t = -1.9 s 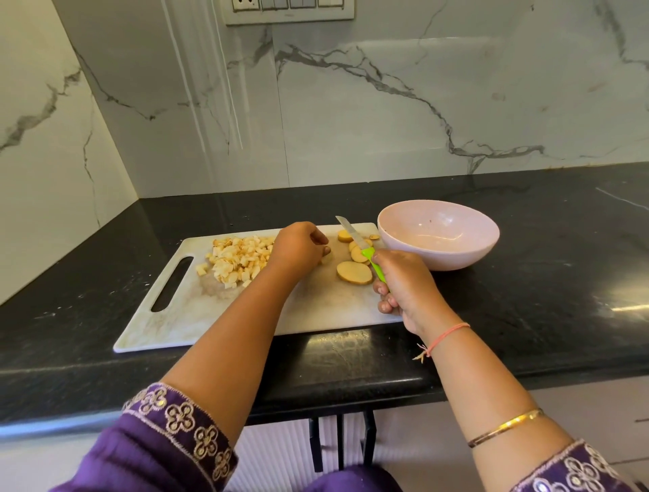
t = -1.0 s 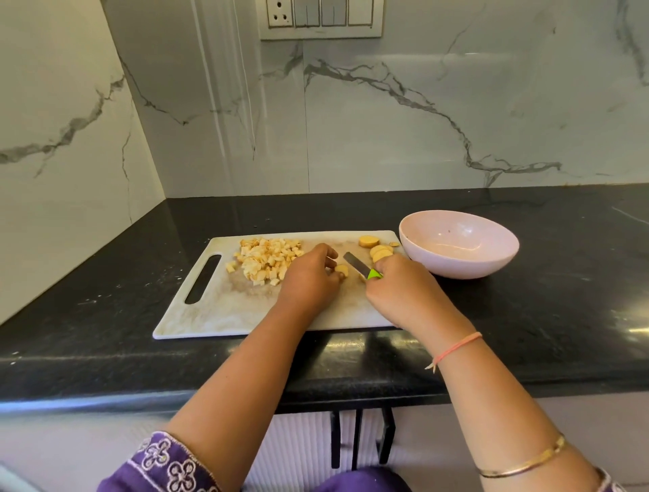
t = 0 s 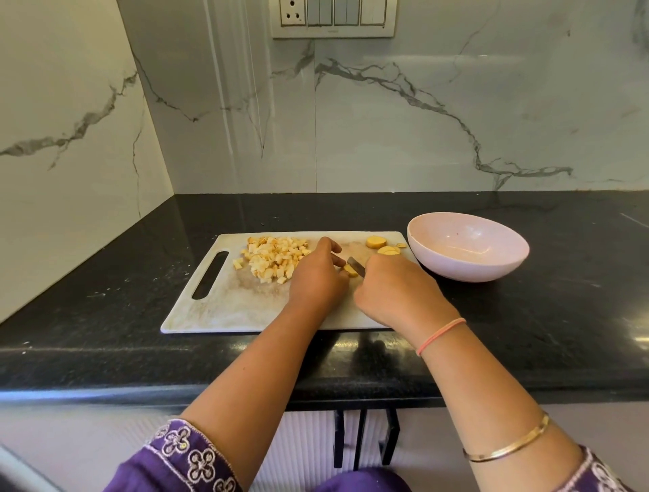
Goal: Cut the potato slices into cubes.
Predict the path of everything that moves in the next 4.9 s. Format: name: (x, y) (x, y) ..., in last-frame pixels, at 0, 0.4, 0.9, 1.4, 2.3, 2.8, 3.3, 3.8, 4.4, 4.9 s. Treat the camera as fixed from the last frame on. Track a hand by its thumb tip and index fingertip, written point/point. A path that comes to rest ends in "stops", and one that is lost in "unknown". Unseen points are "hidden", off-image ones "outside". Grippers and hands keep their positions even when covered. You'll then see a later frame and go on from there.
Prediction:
green-handled knife: (363, 273) (379, 293) (367, 271) (356, 276) (392, 275) (377, 286) (381, 280) (376, 272) (363, 272) (358, 282)
left hand: (347, 266)/(339, 248) (341, 267)/(339, 247) (342, 263)/(337, 247) (340, 263)/(335, 246) (350, 264)/(355, 261) (332, 263)/(336, 248) (350, 266)/(345, 249) (342, 265)/(342, 243) (338, 261)/(337, 243) (336, 258)/(335, 242)
right hand: (362, 279)/(370, 288) (379, 291)/(389, 307) (369, 278)/(374, 287) (353, 283)/(354, 289) (393, 277)/(396, 284) (374, 285)/(379, 300) (378, 279)/(386, 297) (375, 271)/(378, 287) (362, 274)/(362, 278) (351, 297)/(351, 302)

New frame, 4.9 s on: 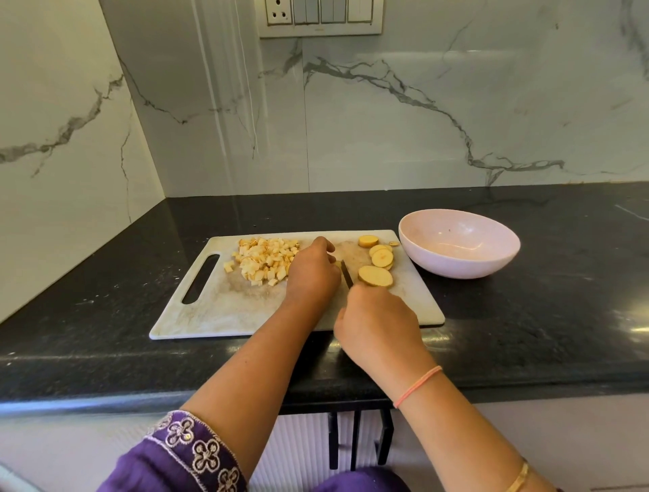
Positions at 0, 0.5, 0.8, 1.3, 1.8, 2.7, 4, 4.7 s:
green-handled knife: (350, 283) (363, 283) (350, 275) (345, 286) (377, 256) (377, 257) (392, 250) (383, 257)
thick round potato slice: (368, 240) (368, 240) (368, 240) (368, 240) (368, 240) (368, 240) (367, 240) (344, 267)
left hand: (329, 259)/(329, 243) (325, 267)/(331, 250) (324, 264)/(328, 248) (320, 263)/(323, 247) (336, 263)/(333, 247) (333, 261)/(334, 266) (367, 244)/(365, 225) (352, 269)/(341, 242)
right hand: (343, 298)/(344, 303) (357, 284)/(362, 294) (346, 278)/(348, 286) (338, 300)/(341, 306) (382, 261)/(380, 274) (380, 265)/(370, 258) (393, 255)/(385, 265) (385, 261)/(373, 264)

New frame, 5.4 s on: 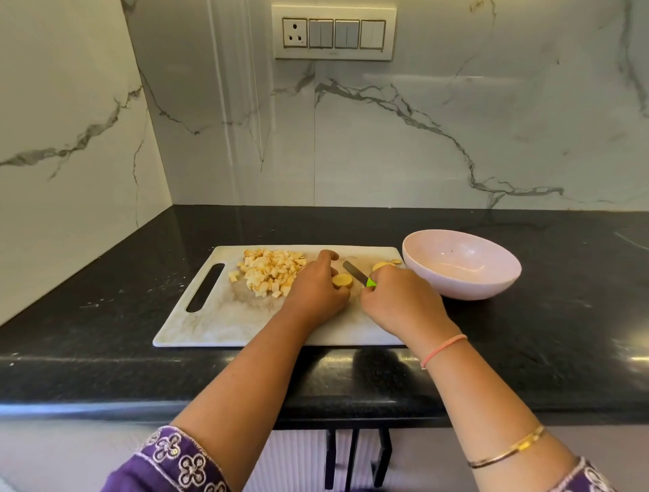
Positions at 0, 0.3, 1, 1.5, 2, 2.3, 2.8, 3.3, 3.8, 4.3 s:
green-handled knife: (368, 282) (359, 281) (375, 301) (353, 283) (346, 288) (347, 287) (355, 310) (354, 283) (340, 280) (338, 283)
left hand: (345, 283)/(339, 254) (346, 281)/(337, 252) (340, 281)/(331, 250) (342, 279)/(326, 243) (337, 281)/(322, 245) (338, 280)/(324, 246) (332, 280)/(322, 247) (330, 277)/(318, 236) stops
right hand: (367, 283)/(374, 295) (357, 284)/(359, 291) (374, 300)/(382, 313) (352, 284)/(355, 286) (344, 297)/(347, 299) (344, 297)/(347, 300) (351, 313)/(364, 326) (352, 282)/(354, 290) (340, 288)/(340, 293) (343, 289)/(343, 291)

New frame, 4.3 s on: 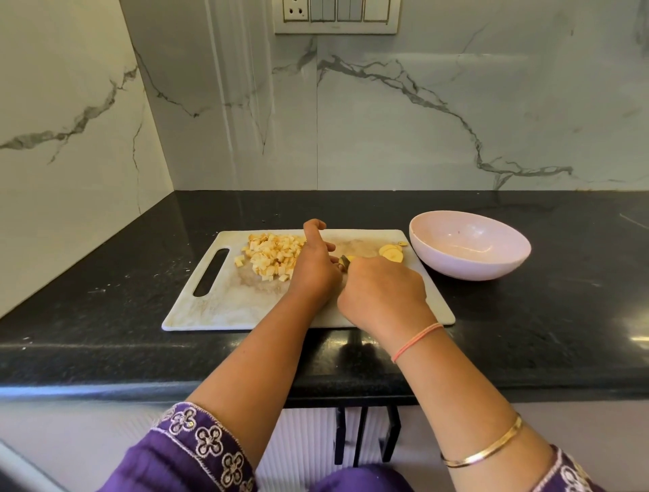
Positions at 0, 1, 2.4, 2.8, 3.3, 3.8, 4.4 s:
green-handled knife: (347, 264) (352, 272) (374, 277) (373, 286) (370, 280) (370, 276) (369, 264)
left hand: (338, 257)/(325, 223) (338, 266)/(328, 223) (351, 263)/(335, 229) (347, 262)/(344, 228) (350, 266)/(343, 239) (348, 261)/(339, 245) (350, 261)/(340, 245)
right hand: (352, 270)/(352, 273) (350, 290)/(347, 296) (370, 274)/(370, 267) (368, 285)/(376, 296) (365, 281)/(369, 278) (365, 276)/(371, 283) (369, 263)/(373, 273)

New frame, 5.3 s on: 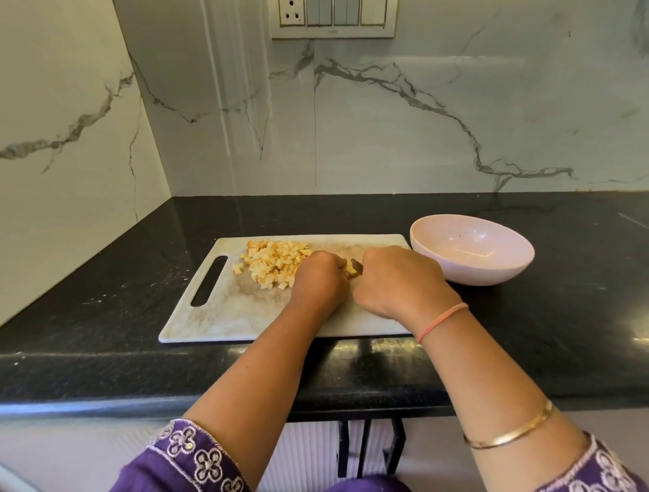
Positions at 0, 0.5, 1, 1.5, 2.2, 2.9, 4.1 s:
green-handled knife: (360, 269) (366, 289) (380, 290) (356, 267) (358, 284) (372, 292) (363, 302)
left hand: (331, 277)/(336, 287) (342, 268)/(342, 259) (341, 269)/(344, 262) (338, 268)/(333, 239) (339, 268)/(332, 243) (333, 269)/(329, 240) (328, 266)/(325, 240)
right hand: (364, 275)/(364, 278) (358, 301)/(363, 308) (376, 284)/(380, 297) (358, 272)/(359, 273) (350, 298)/(352, 302) (366, 285)/(371, 295) (355, 298)/(365, 313)

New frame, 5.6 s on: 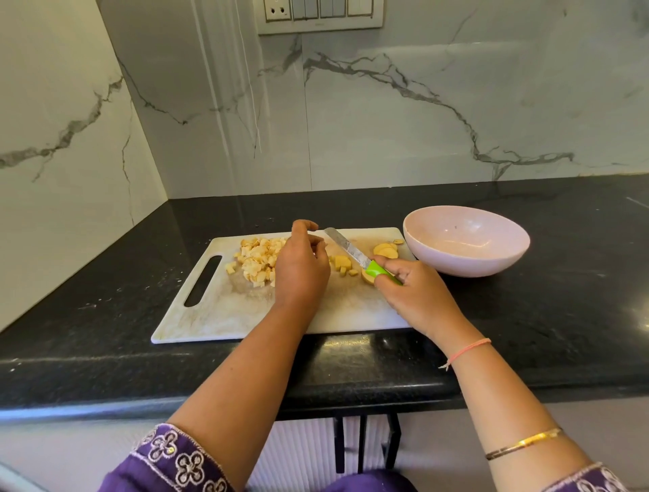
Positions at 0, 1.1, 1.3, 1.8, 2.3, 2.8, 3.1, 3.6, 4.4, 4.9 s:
green-handled knife: (370, 266) (374, 261) (376, 261) (378, 259) (388, 250) (397, 244) (400, 244) (405, 245) (387, 256) (364, 270)
left hand: (319, 238)/(315, 223) (336, 254)/(341, 255) (315, 248)/(317, 246) (330, 258)/(343, 251) (344, 238)/(345, 232) (390, 246)/(391, 244) (392, 250)/(394, 248) (364, 237)/(371, 223) (331, 257)/(331, 250) (323, 254)/(321, 252)
right hand: (376, 270)/(366, 251) (381, 267)/(373, 245) (382, 265)/(372, 246) (385, 262)/(375, 244) (395, 256)/(382, 247) (403, 247)/(387, 240) (405, 246)/(391, 236) (411, 253)/(396, 243) (390, 258)/(376, 258) (365, 271)/(361, 272)

